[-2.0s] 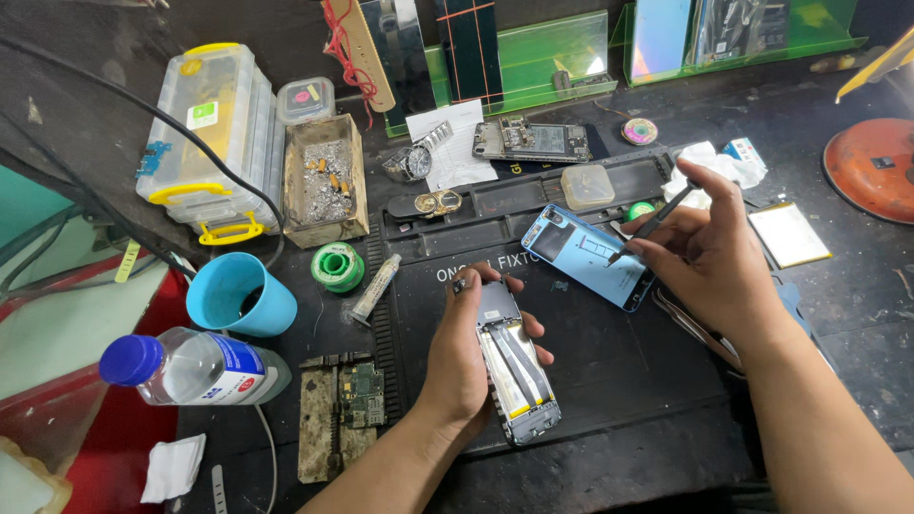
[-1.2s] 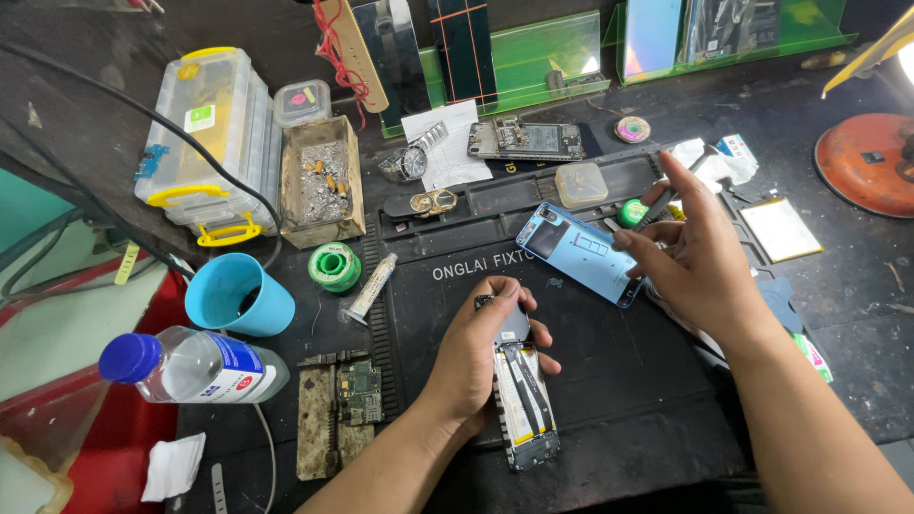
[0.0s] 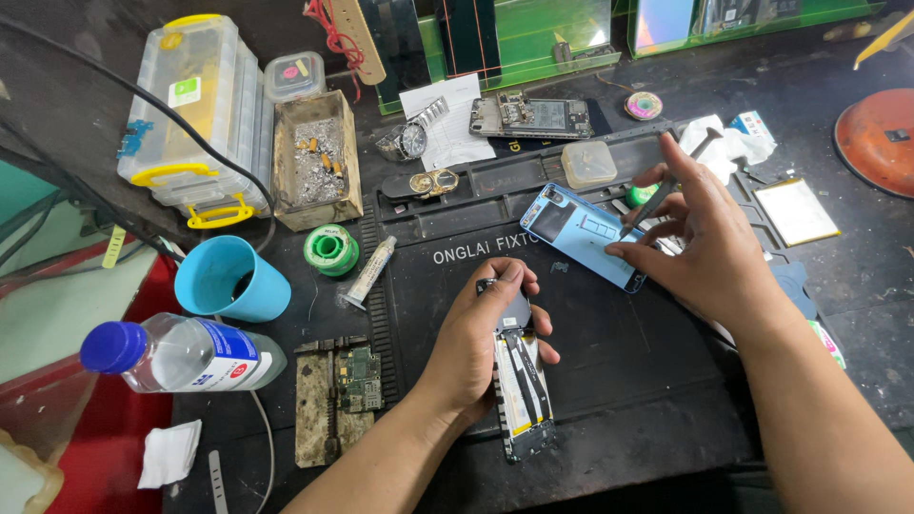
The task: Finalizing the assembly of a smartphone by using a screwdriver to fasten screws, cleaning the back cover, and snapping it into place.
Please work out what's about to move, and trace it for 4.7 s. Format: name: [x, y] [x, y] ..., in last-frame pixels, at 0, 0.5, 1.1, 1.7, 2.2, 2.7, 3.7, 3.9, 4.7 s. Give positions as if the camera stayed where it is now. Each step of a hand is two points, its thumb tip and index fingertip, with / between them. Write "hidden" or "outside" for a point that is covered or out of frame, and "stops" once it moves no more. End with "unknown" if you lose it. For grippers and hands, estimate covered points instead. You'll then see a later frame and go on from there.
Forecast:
opened smartphone with exposed battery: [520, 371] [522, 372] [524, 371] [541, 381] [546, 383] [543, 375] [541, 376] [541, 376] [528, 366]
gray precision screwdriver: [661, 193] [653, 190] [633, 201] [627, 225] [616, 237] [631, 217] [625, 235] [626, 238] [607, 232]
left hand: [520, 268]/[531, 283] [518, 270]/[534, 286] [500, 258]/[533, 291] [559, 285]/[567, 275] [562, 286]/[570, 294] [533, 271]/[556, 286] [537, 273]/[547, 290] [538, 274]/[547, 292] [518, 261]/[537, 271]
right hand: [618, 250]/[663, 137] [639, 203]/[672, 148] [621, 215]/[651, 170] [625, 208]/[662, 169] [610, 224]/[648, 179] [620, 203]/[667, 149] [590, 241]/[665, 195] [587, 244]/[667, 198] [598, 248]/[662, 175]

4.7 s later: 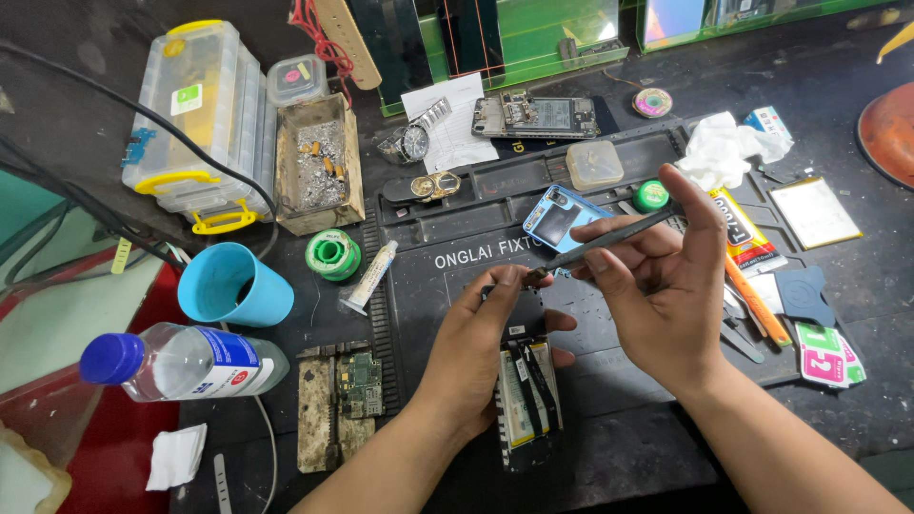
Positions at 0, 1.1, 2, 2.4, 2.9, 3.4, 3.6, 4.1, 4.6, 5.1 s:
opened smartphone with exposed battery: [526, 377] [514, 377] [509, 380] [508, 380] [504, 373] [505, 378] stops
gray precision screwdriver: [607, 240] [630, 239] [597, 270] [596, 272] [584, 281] [595, 278] [588, 287] stops
left hand: [515, 269]/[536, 279] [475, 281]/[529, 287] [491, 288]/[518, 300] [489, 285]/[520, 301] [472, 278]/[507, 291] [484, 279]/[524, 294] stops
right hand: [598, 255]/[664, 180] [631, 248]/[692, 170] [589, 285]/[655, 231] [589, 290]/[655, 237] [606, 287]/[646, 273] [608, 281]/[617, 274] [620, 265]/[619, 311] [612, 264]/[614, 300] [600, 277]/[604, 285] [594, 295]/[596, 283]

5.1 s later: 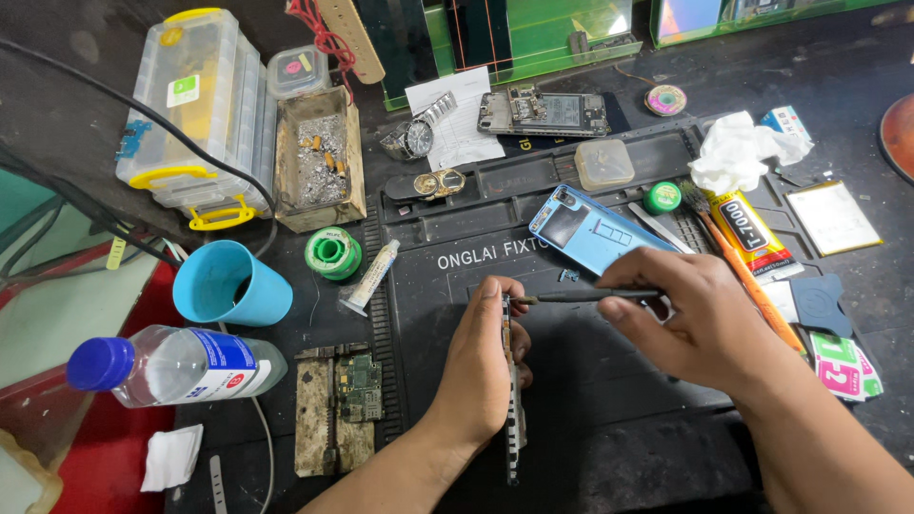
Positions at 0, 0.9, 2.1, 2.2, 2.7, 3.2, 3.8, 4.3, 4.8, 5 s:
gray precision screwdriver: [597, 296] [591, 299] [592, 301] [592, 300] [600, 294] [633, 270] [693, 213] [687, 198] [652, 212] [648, 213]
left hand: [488, 287]/[526, 303] [488, 285]/[526, 300] [490, 289]/[533, 303] [491, 287]/[533, 301] [493, 278]/[528, 295] [503, 290]/[518, 306] [510, 314]/[501, 293] [518, 321]/[518, 293] [521, 320]/[526, 298] [523, 320]/[526, 299]
right hand: [605, 303]/[606, 290] [594, 312]/[620, 289] [582, 317]/[599, 290] [582, 316]/[603, 291] [587, 314]/[599, 286] [655, 266]/[650, 278] [689, 242]/[717, 212] [681, 214]/[776, 129] [645, 242]/[671, 162] [642, 242]/[662, 168]

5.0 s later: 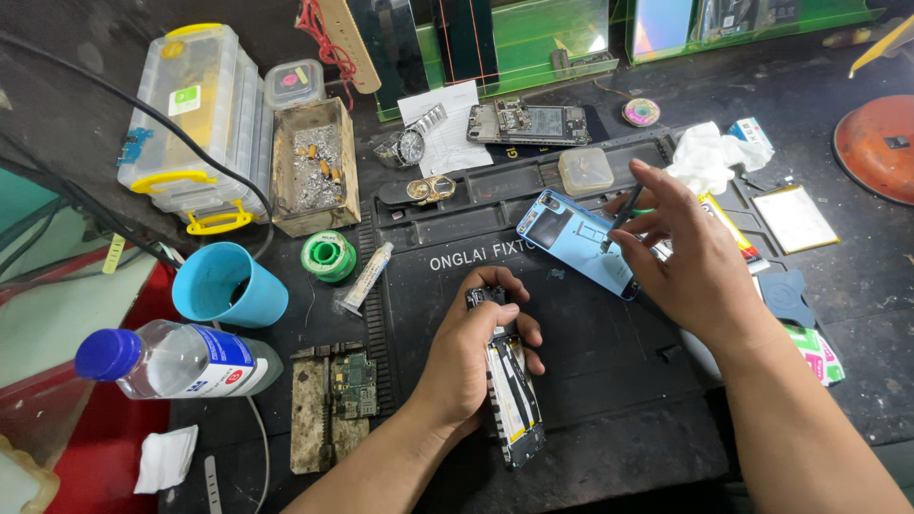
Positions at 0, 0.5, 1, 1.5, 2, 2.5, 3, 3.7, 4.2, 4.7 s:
opened smartphone with exposed battery: [510, 378] [527, 391] [530, 394] [531, 394] [530, 389] [530, 388] [528, 355] [524, 360] [533, 362] [534, 366]
gray precision screwdriver: [627, 210] [602, 231] [593, 239] [595, 240] [604, 245] [612, 241] [617, 218] [621, 240] [609, 252] [606, 258]
left hand: [513, 310]/[516, 292] [536, 291]/[549, 300] [539, 296]/[549, 309] [540, 297]/[548, 311] [539, 296]/[541, 306] [532, 287]/[548, 297] [459, 260]/[511, 241] [459, 272]/[545, 263] [476, 278]/[554, 271] [483, 280]/[556, 274]
right hand: [622, 238]/[638, 169] [596, 246]/[633, 166] [591, 250]/[623, 176] [586, 258]/[631, 178] [582, 275]/[650, 191] [586, 270]/[664, 181] [617, 227]/[647, 166] [608, 266]/[673, 186] [585, 279]/[667, 209] [581, 287]/[664, 220]

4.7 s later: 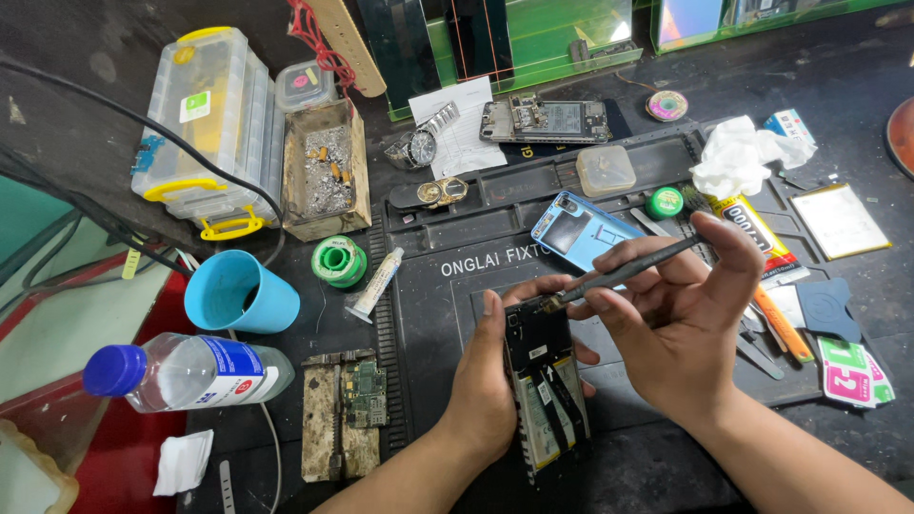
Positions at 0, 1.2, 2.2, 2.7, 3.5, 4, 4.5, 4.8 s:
opened smartphone with exposed battery: [544, 385] [511, 384] [518, 390] [521, 389] [517, 390] [517, 389] [499, 375] [499, 377]
gray precision screwdriver: [623, 273] [572, 280] [573, 293] [578, 288] [564, 293] [580, 288] [699, 177] [680, 175]
left hand: [490, 295]/[569, 286] [476, 276]/[534, 289] [484, 281]/[542, 299] [486, 280]/[533, 299] [480, 279]/[531, 303] [486, 279]/[536, 302] [438, 274]/[495, 291] [444, 274]/[501, 290]
right hand: [595, 303]/[687, 233] [583, 302]/[591, 267] [576, 317]/[586, 281] [580, 302]/[586, 278] [561, 312]/[575, 287] [570, 306]/[584, 282] [703, 173]/[684, 160] [658, 216]/[722, 91]

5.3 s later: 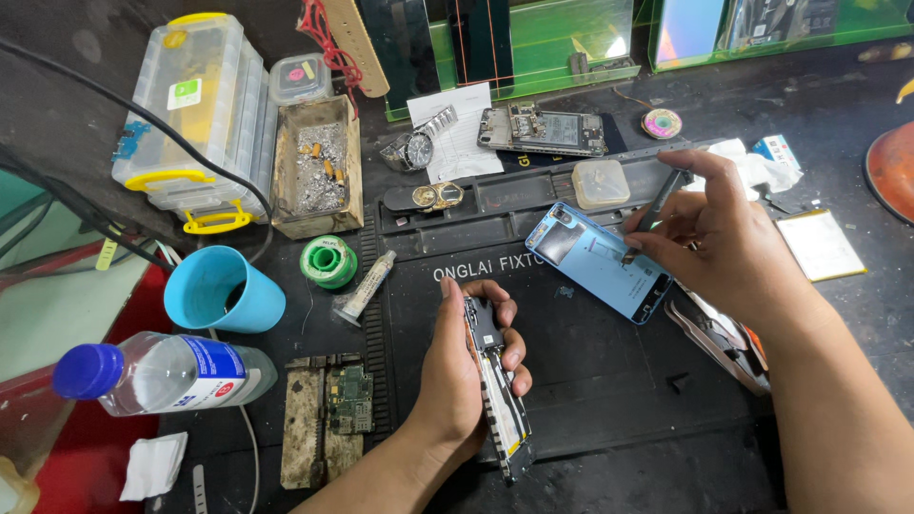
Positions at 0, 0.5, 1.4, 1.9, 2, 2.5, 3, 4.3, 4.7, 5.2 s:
opened smartphone with exposed battery: [496, 385] [520, 409] [528, 407] [526, 404] [526, 404] [526, 404] [525, 404] [506, 384] stops
gray precision screwdriver: [656, 208] [633, 225] [601, 243] [599, 246] [600, 246] [604, 256] [606, 255] [639, 216] [656, 208] [652, 218]
left hand: [446, 281]/[502, 299] [521, 299]/[525, 319] [531, 307]/[540, 318] [532, 307]/[537, 319] [530, 307]/[536, 319] [530, 304]/[532, 316] [524, 300]/[538, 311] [425, 283]/[508, 276] [413, 308]/[508, 273] [425, 318]/[514, 288]
right hand: [637, 243]/[665, 165] [624, 254]/[672, 154] [590, 272]/[637, 178] [586, 277]/[640, 186] [585, 278]/[643, 187] [580, 290]/[659, 207] [583, 289]/[664, 205] [643, 217]/[670, 152] [657, 216]/[706, 138] [650, 231]/[703, 160]

